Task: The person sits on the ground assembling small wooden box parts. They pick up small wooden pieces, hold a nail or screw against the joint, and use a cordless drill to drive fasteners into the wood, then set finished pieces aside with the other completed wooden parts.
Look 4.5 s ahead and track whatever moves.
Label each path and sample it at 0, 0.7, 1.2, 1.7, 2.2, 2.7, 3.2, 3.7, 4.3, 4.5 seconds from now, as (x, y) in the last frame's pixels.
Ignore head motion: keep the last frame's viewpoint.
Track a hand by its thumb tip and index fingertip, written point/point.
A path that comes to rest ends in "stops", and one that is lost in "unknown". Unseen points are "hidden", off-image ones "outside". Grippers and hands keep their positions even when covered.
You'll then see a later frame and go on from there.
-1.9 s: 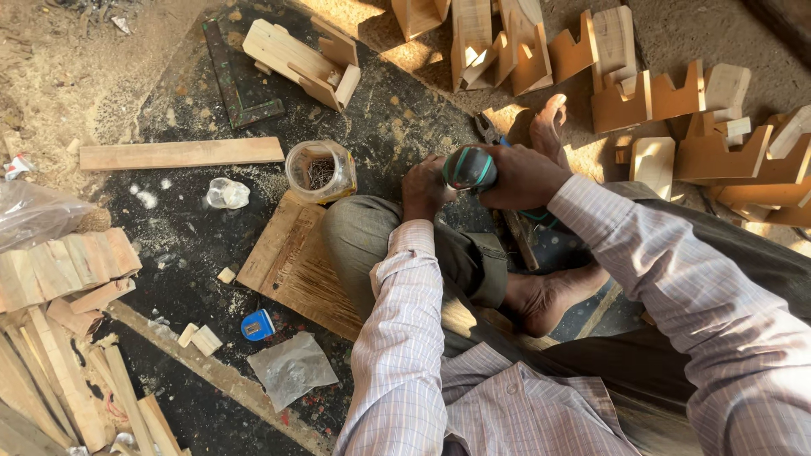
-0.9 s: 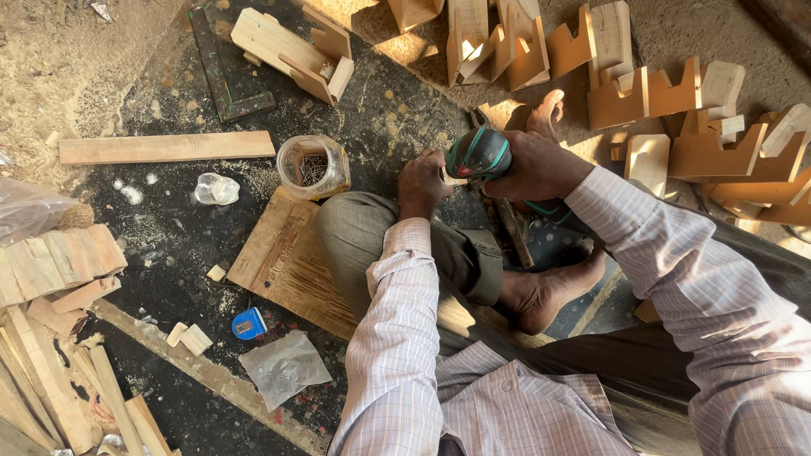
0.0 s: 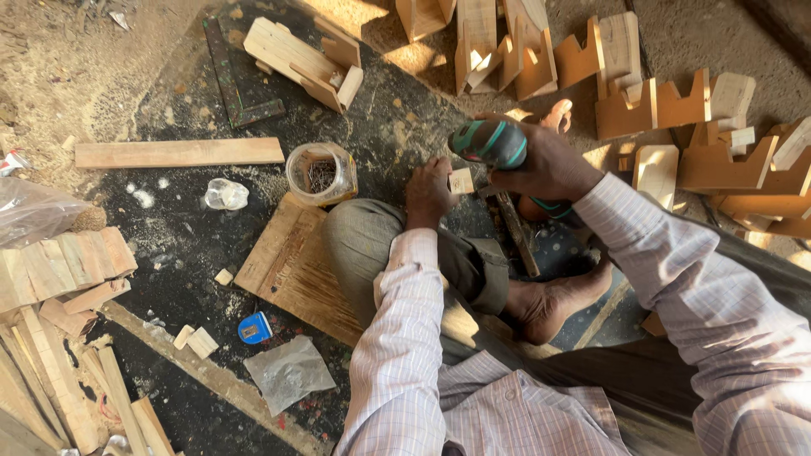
teal cordless drill: (497, 147) (432, 160) (430, 140) (419, 137) stops
left hand: (456, 199)/(448, 174) (420, 132)/(422, 132) (403, 117)/(400, 114) (385, 112)/(385, 116) (392, 124)/(385, 129) (329, 184)/(328, 168) (330, 190)/(328, 176) (328, 190)/(328, 177) stops
right hand: (492, 184)/(476, 125) (448, 152)/(431, 115) (467, 175)/(476, 138) (466, 199)/(466, 172) (466, 202)/(465, 172) (461, 201)/(460, 168) stops

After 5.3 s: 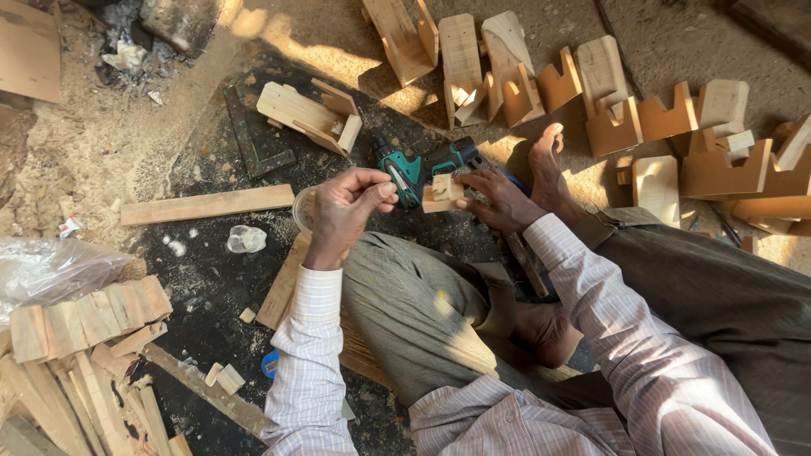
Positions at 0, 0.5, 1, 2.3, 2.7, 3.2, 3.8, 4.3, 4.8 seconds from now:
small stacked wooden block piece: (442, 194) (434, 189) (433, 182) (437, 178) (438, 179) (439, 179) (439, 181) (442, 179) (441, 186)
small metal nail: (392, 187) (426, 173) (427, 174) (423, 172) (422, 174) (425, 174) (427, 175) (431, 176) (435, 184)
left hand: (389, 186)/(390, 179) (432, 178)/(426, 170) (431, 171)/(426, 164) (421, 166)/(416, 159) (423, 169)/(418, 162) (422, 172)/(418, 165) (424, 177)/(419, 170) (429, 182)/(428, 172) (442, 208)/(427, 166)
right hand: (458, 206)/(456, 180) (455, 196)/(447, 167) (458, 186)/(445, 163) (455, 193)/(445, 155) (453, 194)/(445, 155) (457, 194)/(447, 155) (456, 197)/(446, 156) (456, 195)/(446, 156) (456, 199)/(448, 163)

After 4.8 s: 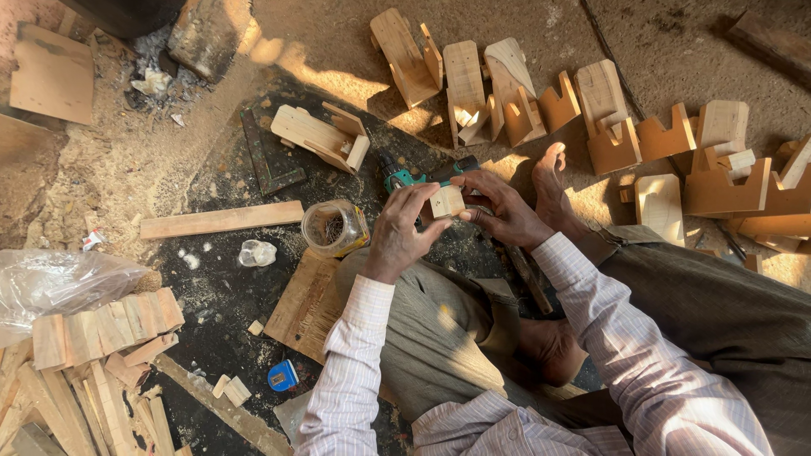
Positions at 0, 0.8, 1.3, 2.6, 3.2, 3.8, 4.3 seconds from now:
small stacked wooden block piece: (445, 203) (465, 211) stops
hammer with wooden handle: (526, 275) (508, 240) (503, 240) (481, 215) (489, 199) (478, 204) (490, 203)
left hand: (447, 225)/(432, 184) (465, 225)/(456, 201) (468, 227)/(458, 204) (466, 223)/(460, 207) (469, 224)/(459, 207) (465, 218)/(458, 199) (468, 221)/(460, 208)
right hand: (461, 215)/(453, 181) (515, 266)/(523, 249) (504, 263)/(521, 247) (494, 247)/(494, 215) (499, 243)/(503, 210) (493, 246)/(489, 212) (496, 242)/(497, 208)

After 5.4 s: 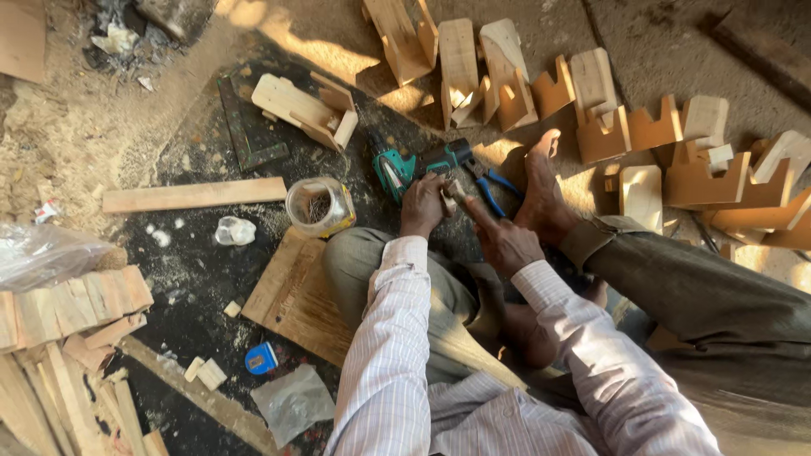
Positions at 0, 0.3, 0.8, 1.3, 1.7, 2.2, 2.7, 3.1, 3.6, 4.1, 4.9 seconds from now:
small stacked wooden block piece: (449, 196) (450, 196) (443, 178) (469, 218) (456, 215) (398, 40) (394, 42) (396, 42) (401, 43) (398, 43) (393, 44)
hammer with wooden handle: (460, 196) (466, 192) (475, 232) (466, 222) stops
left hand: (447, 201)/(443, 184) (450, 203)/(443, 182) (448, 189)/(435, 161) (467, 239)/(466, 204) (453, 223)/(448, 203) (395, 55)/(388, 35) (385, 57)/(382, 31) (373, 54)/(390, 23) (380, 58)/(392, 24) (393, 48)/(392, 41) (390, 58)/(388, 12)
right hand: (476, 228)/(475, 193) (476, 234)/(483, 198) (474, 249)/(484, 258) (490, 208)/(472, 212) (476, 220)/(471, 208) (469, 239)/(478, 226) (465, 245)/(474, 233) stops

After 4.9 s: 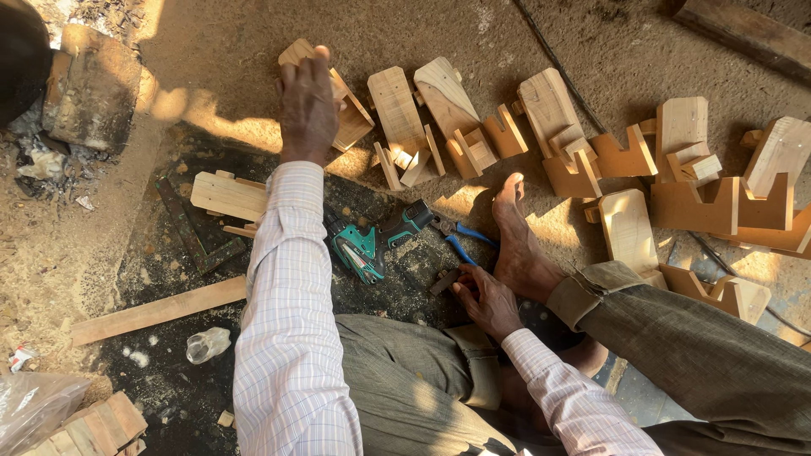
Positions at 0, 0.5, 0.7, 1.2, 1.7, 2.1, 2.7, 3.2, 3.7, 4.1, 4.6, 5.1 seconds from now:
left hand: (337, 102)/(323, 57) (338, 100)/(333, 68) (343, 102)/(326, 67) (338, 102)/(334, 64) (328, 105)/(322, 69) (324, 98)/(310, 71) (311, 115)/(325, 71) (312, 111)/(319, 76) (321, 112)/(304, 86) (319, 109)/(306, 85) (321, 111)/(302, 89) (324, 113)/(304, 92)

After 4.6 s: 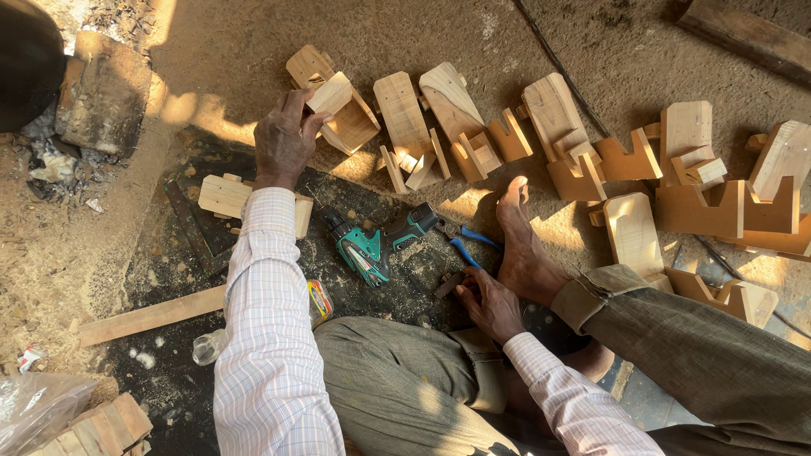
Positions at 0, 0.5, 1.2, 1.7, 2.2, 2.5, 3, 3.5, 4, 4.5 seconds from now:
small stacked wooden block piece: (329, 96) (330, 97) (333, 107) hidden hidden hidden (338, 119) stops
small stacked wooden block piece: (483, 153) (483, 153) (483, 153) (483, 153) (483, 153) (483, 153) (483, 153) (467, 149) (464, 149) (468, 156)
left hand: (327, 115)/(309, 94) (330, 117)/(310, 97) (327, 123)/(321, 98) (343, 130)/(332, 132) (343, 131)/(340, 142) (344, 131)/(337, 137) (492, 198)/(482, 175) (496, 167)/(482, 141) (502, 173)/(462, 153) (518, 179)/(480, 165)
right hand: (459, 289)/(466, 272) (459, 289)/(465, 272) (459, 289)/(466, 271) (460, 290)/(467, 272) (459, 292)/(466, 273) (455, 290)/(461, 271) (450, 286)/(457, 269) (449, 286)/(452, 274) (445, 286)/(451, 275) (442, 291)/(449, 272)

